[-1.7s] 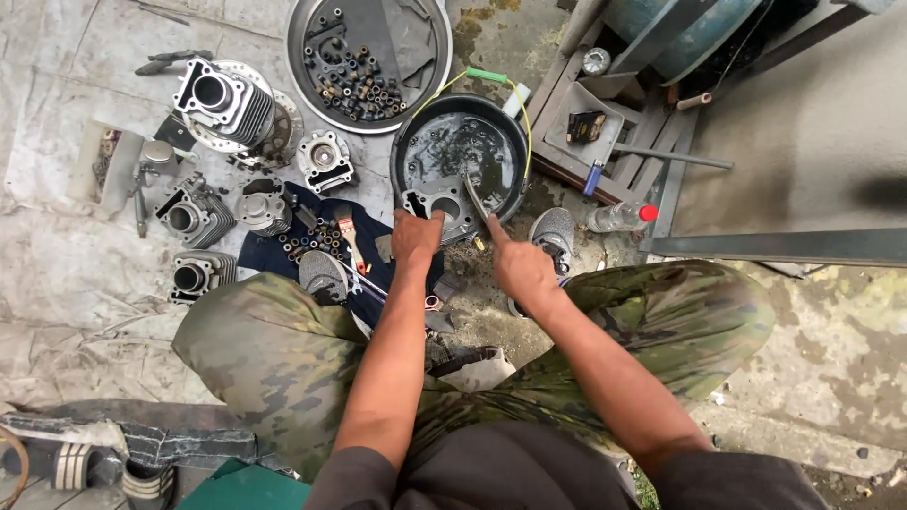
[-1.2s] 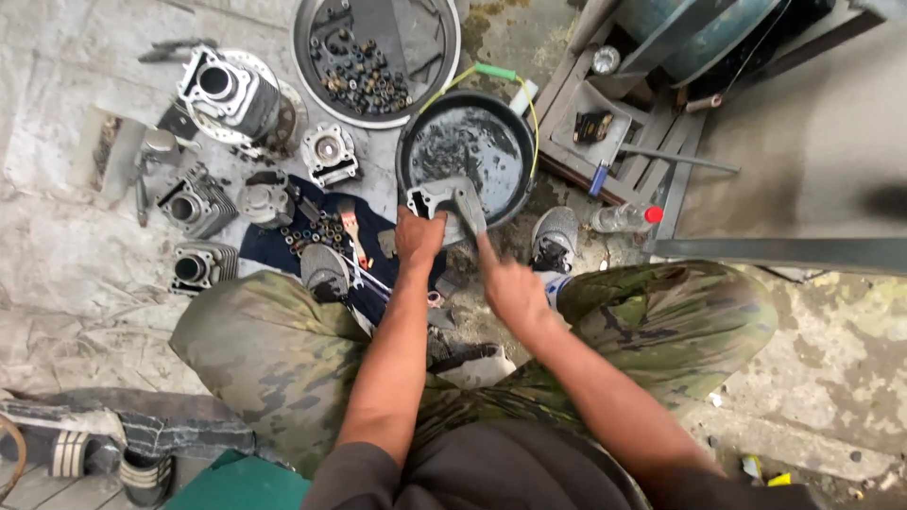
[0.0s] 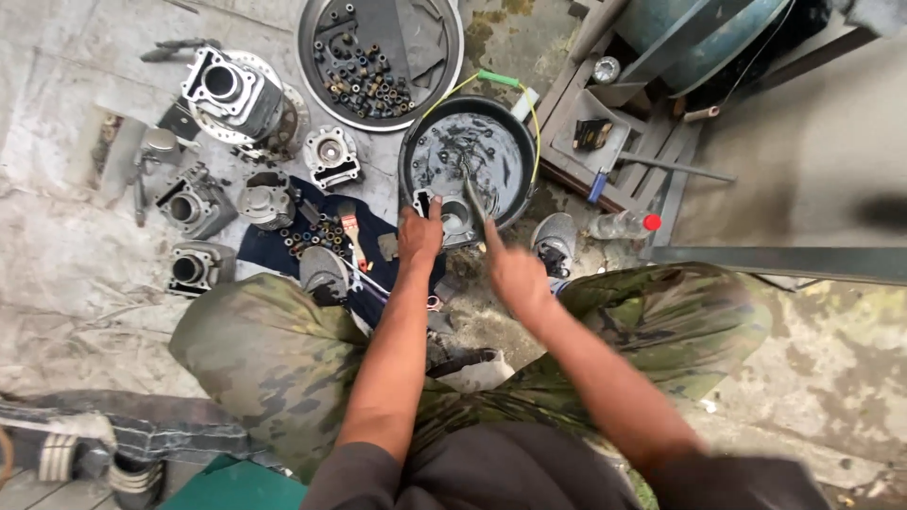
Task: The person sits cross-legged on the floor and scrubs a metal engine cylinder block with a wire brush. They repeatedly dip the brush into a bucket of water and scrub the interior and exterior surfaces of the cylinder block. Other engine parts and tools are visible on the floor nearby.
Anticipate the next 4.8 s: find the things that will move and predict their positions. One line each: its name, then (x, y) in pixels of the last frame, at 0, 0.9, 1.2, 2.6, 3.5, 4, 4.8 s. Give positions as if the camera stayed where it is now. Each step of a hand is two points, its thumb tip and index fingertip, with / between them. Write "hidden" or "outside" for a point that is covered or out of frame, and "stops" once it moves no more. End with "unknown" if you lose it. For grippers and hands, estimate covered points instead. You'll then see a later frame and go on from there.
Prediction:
wire brush: (486, 220) (492, 222) (479, 183) (478, 248) (482, 230) (471, 208) (467, 210)
left hand: (432, 197)/(407, 210) (433, 196)/(409, 208) (433, 194)/(407, 207) (408, 208)/(399, 223) (407, 205)/(401, 222) (411, 203)/(400, 221) (417, 200)/(400, 218)
right hand: (495, 267)/(485, 225) (499, 265)/(492, 226) (489, 230)/(484, 188) (489, 301)/(478, 257) (487, 276)/(480, 232) (478, 249)/(472, 210) (483, 248)/(471, 215)

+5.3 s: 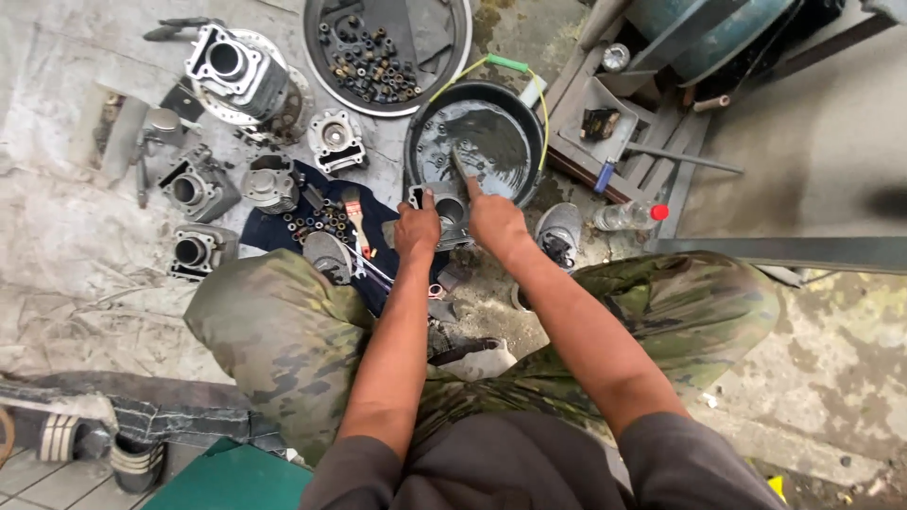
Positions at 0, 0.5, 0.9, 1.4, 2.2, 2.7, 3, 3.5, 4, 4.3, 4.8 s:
wire brush: (469, 181) (456, 181) (484, 210) (479, 183) (479, 218) (487, 216) (490, 209) (511, 195) (499, 211) (497, 234) (485, 218)
right hand: (477, 208)/(472, 181) (466, 220)/(461, 185) (485, 248)/(485, 209) (488, 224)/(482, 187) (489, 267)/(482, 221) (490, 261)/(487, 218) (493, 252)/(488, 213) (507, 223)/(510, 199) (497, 251)/(495, 214) (497, 280)/(496, 240) (492, 266)/(486, 222)

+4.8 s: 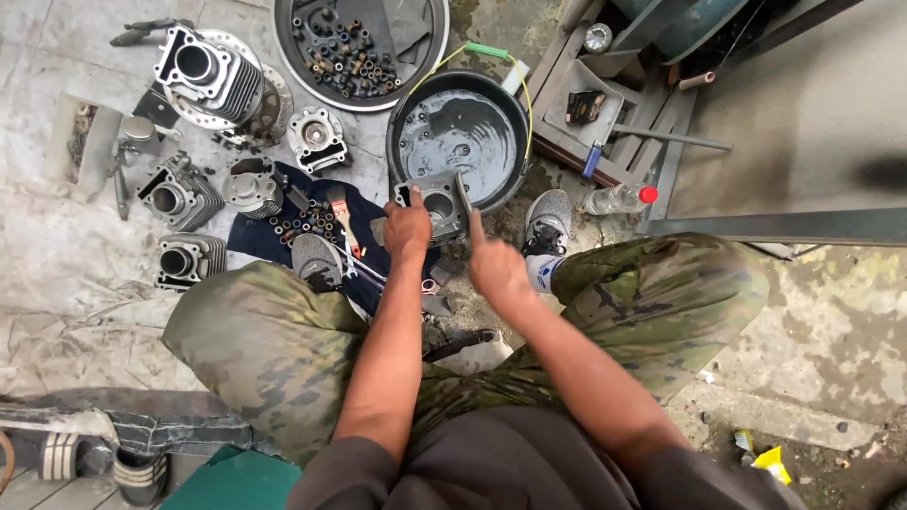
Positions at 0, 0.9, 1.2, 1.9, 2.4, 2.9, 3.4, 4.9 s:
wire brush: (472, 214) (479, 204) (472, 189) (483, 226) (480, 214) (472, 203) (464, 177) (461, 186)
right hand: (481, 262)/(473, 218) (472, 243)/(473, 212) (471, 219)/(471, 188) (477, 235)/(476, 205) (485, 255)/(478, 219) (472, 244)/(469, 208) (473, 217)/(469, 178) (473, 228)/(463, 191)

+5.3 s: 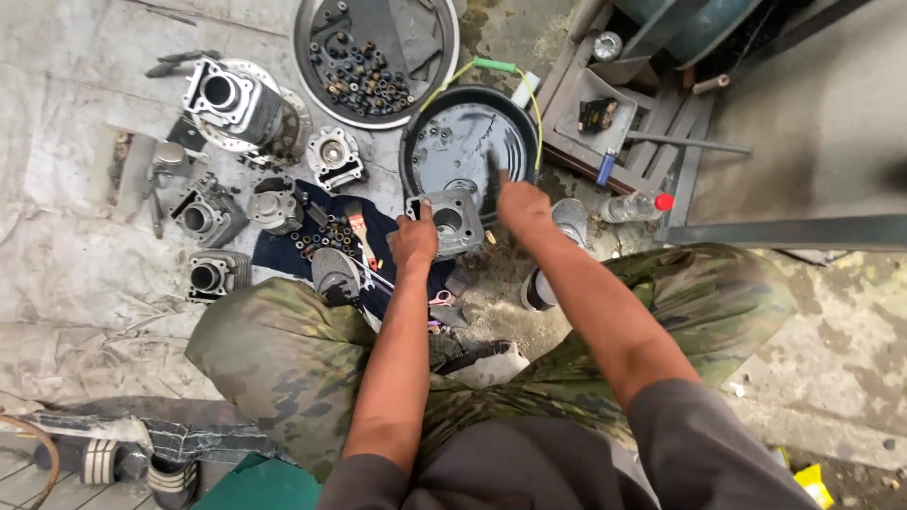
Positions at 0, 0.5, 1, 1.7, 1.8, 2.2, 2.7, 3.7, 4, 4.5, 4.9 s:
wire brush: (500, 177) (509, 179) (487, 223) (467, 186) (475, 214) (481, 182) (476, 211) (489, 236) (474, 189) (475, 199) (471, 188)
right hand: (511, 201)/(508, 198) (508, 196)/(507, 197) (501, 261)/(493, 232) (480, 225)/(474, 187) (494, 261)/(478, 224) (496, 216)/(488, 186) (497, 253)/(479, 219) (503, 281)/(494, 243) (475, 221)/(479, 191) (486, 239)/(480, 199) (483, 220)/(477, 189)

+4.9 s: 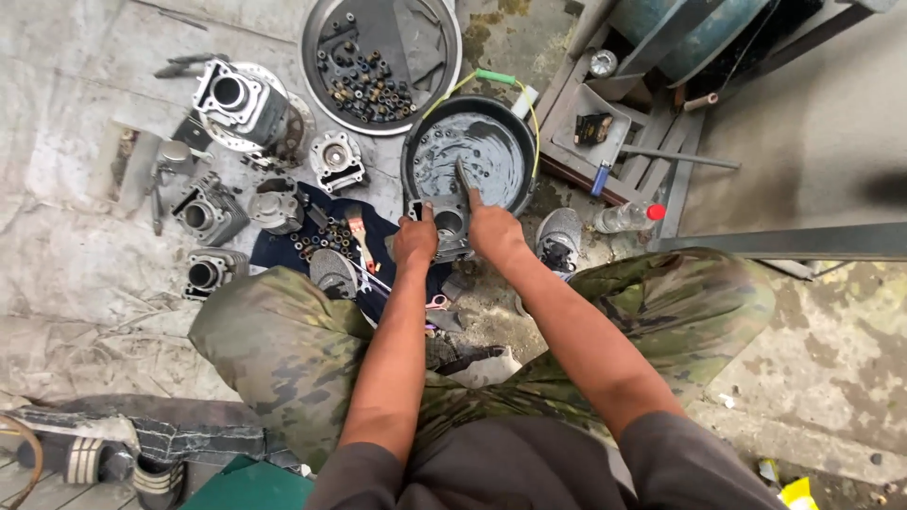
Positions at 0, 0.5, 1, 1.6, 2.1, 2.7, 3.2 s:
wire brush: (469, 191) (468, 194) (497, 173) (523, 182) (495, 179) (498, 202) (508, 193)
left hand: (421, 202)/(406, 221) (425, 208)/(408, 216) (422, 204)/(405, 220) (438, 218)/(395, 225) (443, 214)/(406, 225) (441, 212)/(411, 221) (440, 221)/(409, 223)
right hand: (480, 223)/(475, 192) (483, 233)/(475, 196) (504, 199)/(499, 174) (522, 215)/(518, 191) (502, 197)/(499, 181) (517, 239)/(508, 214) (515, 220)/(512, 203)

